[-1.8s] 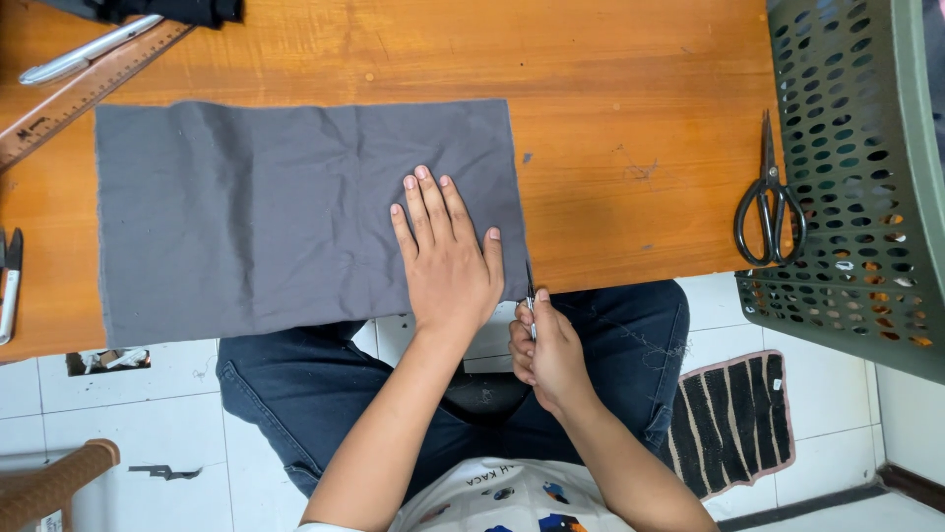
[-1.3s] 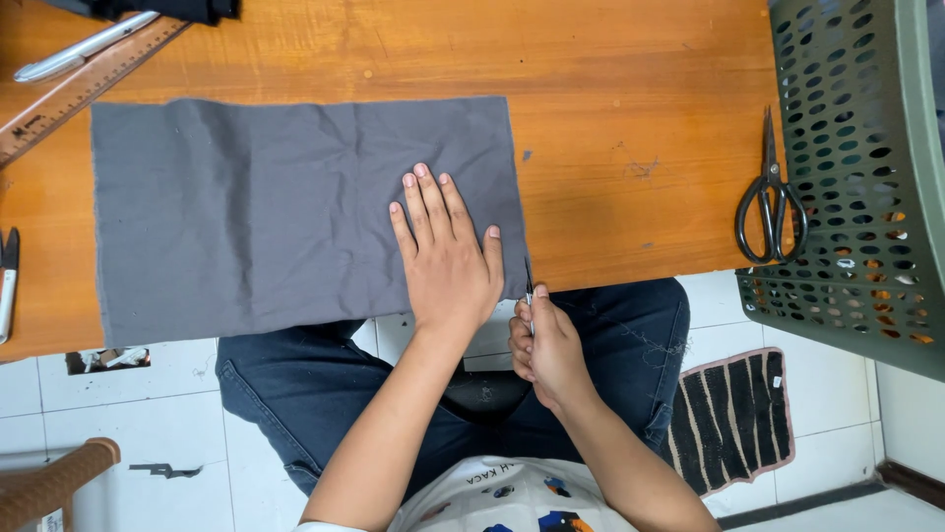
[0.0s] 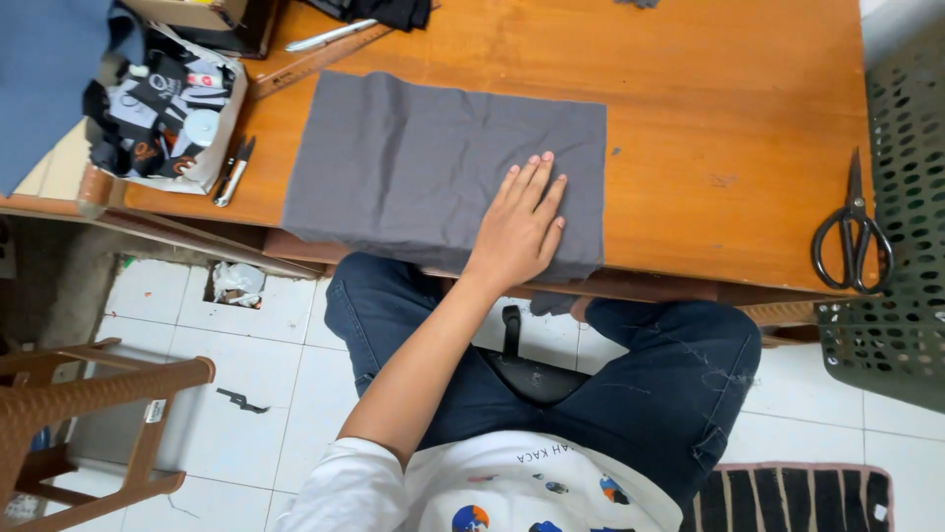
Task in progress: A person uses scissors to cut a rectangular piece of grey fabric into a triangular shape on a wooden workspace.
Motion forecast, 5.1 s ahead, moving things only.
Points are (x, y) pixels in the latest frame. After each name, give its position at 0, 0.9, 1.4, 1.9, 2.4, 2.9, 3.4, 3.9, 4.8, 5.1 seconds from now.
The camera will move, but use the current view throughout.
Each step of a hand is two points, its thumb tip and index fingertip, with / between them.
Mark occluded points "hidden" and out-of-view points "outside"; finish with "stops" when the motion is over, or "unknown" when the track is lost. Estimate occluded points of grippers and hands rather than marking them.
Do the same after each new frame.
grey fabric piece: (446, 177) (394, 204) (386, 198) (386, 198) (386, 198) (386, 198) (386, 198) (386, 198) (372, 206) (365, 209)
small silver thread snips: hidden hidden hidden hidden (585, 307) (563, 282) (574, 287) (559, 309) (544, 285) (545, 281)
left hand: (560, 222)/(563, 180) (537, 286)/(540, 286) (579, 334)/(581, 328) (520, 323)/(514, 328) (415, 281)/(441, 290) (414, 284)/(448, 284) (420, 290)/(451, 287) (480, 292)/(469, 277) (512, 218)/(495, 169) (512, 214)/(493, 167)

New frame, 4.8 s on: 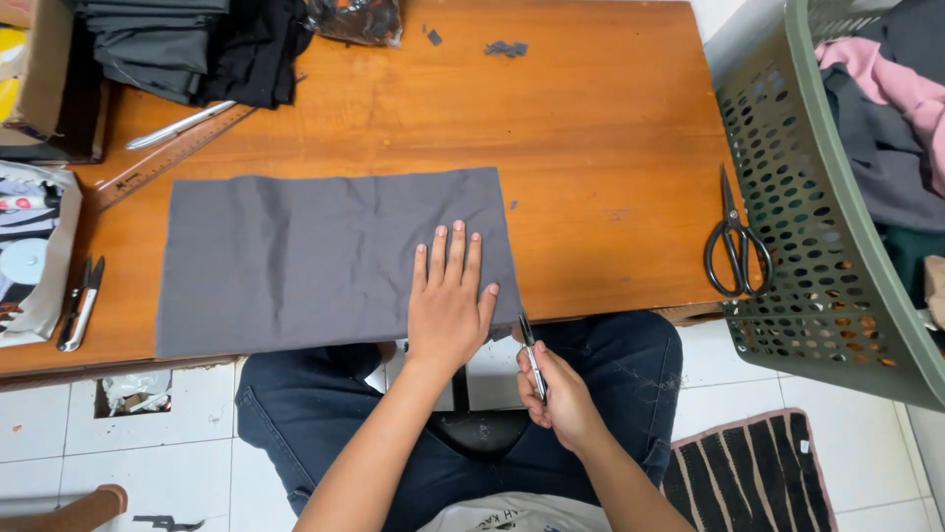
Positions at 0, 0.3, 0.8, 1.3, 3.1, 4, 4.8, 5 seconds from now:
small silver thread snips: (532, 356) (531, 349) (531, 338) (527, 327) stops
right hand: (537, 342)/(521, 374) (537, 339)/(522, 367) (535, 325)/(523, 358) (530, 312)/(519, 345) stops

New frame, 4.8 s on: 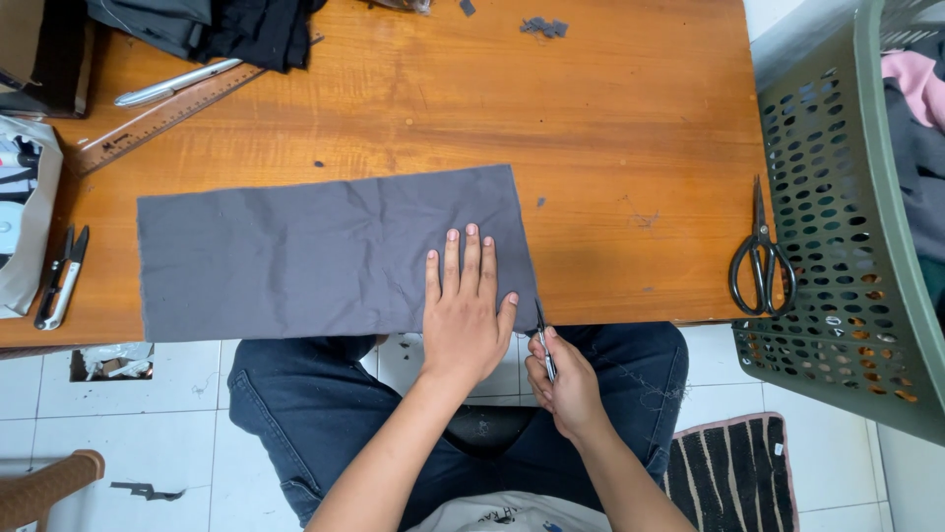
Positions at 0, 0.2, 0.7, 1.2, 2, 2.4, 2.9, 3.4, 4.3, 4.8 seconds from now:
left hand: (514, 293)/(489, 239) (515, 293)/(489, 239) (514, 294)/(488, 238) (514, 295)/(487, 242) (514, 311)/(492, 255) (498, 264)/(471, 211) (496, 260)/(461, 207) (497, 260)/(460, 207) unknown

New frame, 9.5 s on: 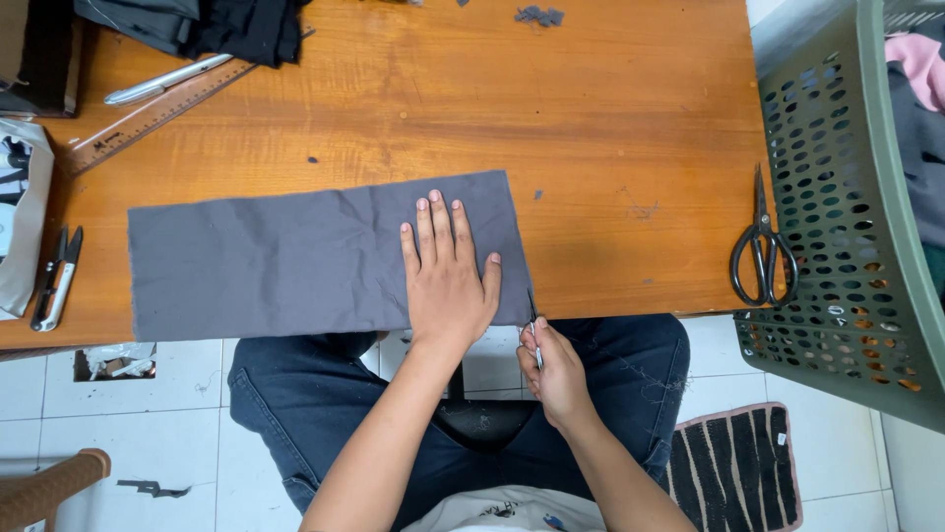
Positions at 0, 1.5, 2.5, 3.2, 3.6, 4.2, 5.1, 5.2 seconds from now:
left hand: (496, 256)/(456, 205) (495, 275)/(454, 224) unknown
right hand: (542, 316)/(531, 349) (541, 329)/(531, 360) (541, 333)/(532, 366) (540, 335)/(532, 365) (541, 330)/(531, 361) (540, 329)/(531, 361) stops

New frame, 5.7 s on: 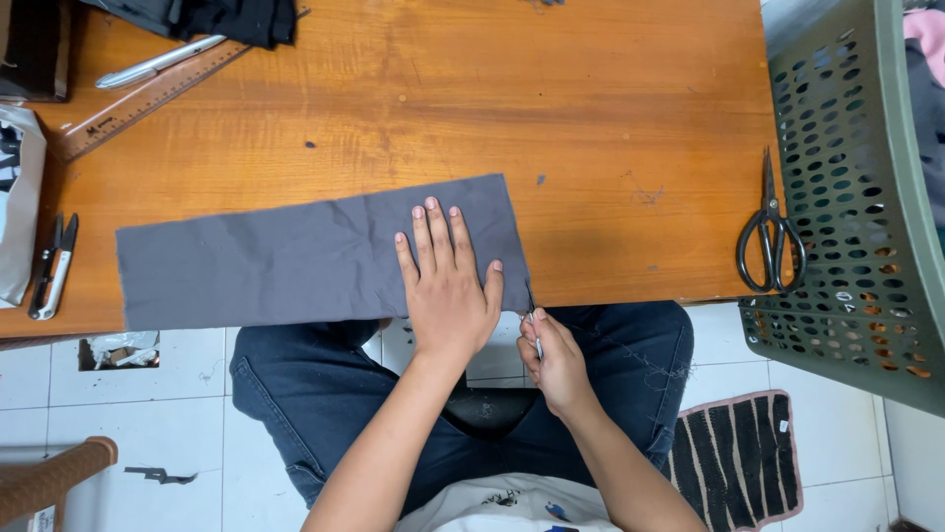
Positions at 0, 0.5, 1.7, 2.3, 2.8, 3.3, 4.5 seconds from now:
left hand: (496, 261)/(454, 210) (511, 271)/(454, 210) (511, 271)/(454, 210) (511, 271)/(454, 210) (511, 275)/(454, 214) stops

